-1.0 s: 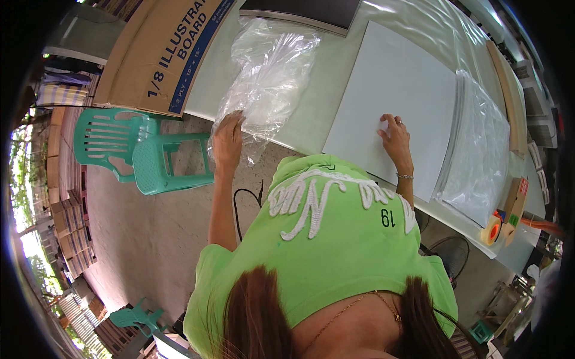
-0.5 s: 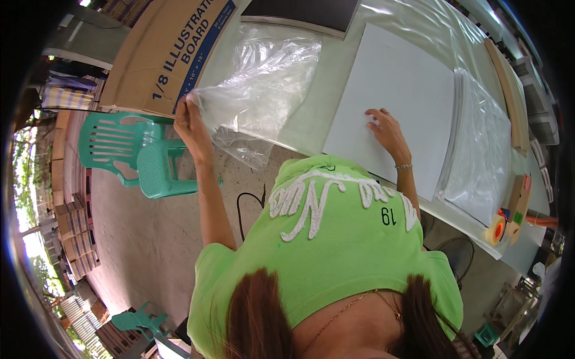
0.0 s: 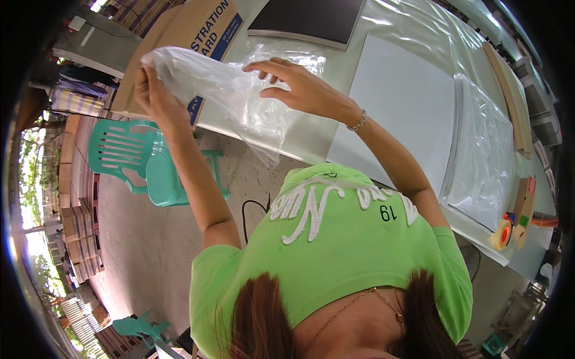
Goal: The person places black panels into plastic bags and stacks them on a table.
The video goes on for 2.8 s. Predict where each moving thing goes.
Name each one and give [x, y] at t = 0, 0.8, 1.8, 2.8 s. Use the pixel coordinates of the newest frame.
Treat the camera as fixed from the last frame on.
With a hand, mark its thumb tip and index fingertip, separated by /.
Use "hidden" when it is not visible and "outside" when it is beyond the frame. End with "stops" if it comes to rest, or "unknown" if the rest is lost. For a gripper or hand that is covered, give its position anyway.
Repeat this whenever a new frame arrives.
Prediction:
clear plastic bag: [225, 88] [285, 56] [356, 31] [360, 114]
left hand: [149, 61]/[162, 54] [238, 61]/[231, 57] [314, 80]/[306, 67] [281, 82]/[281, 81]
right hand: [263, 97]/[251, 71] [334, 14]/outside [462, 48]/[455, 40] [394, 144]/[393, 137]

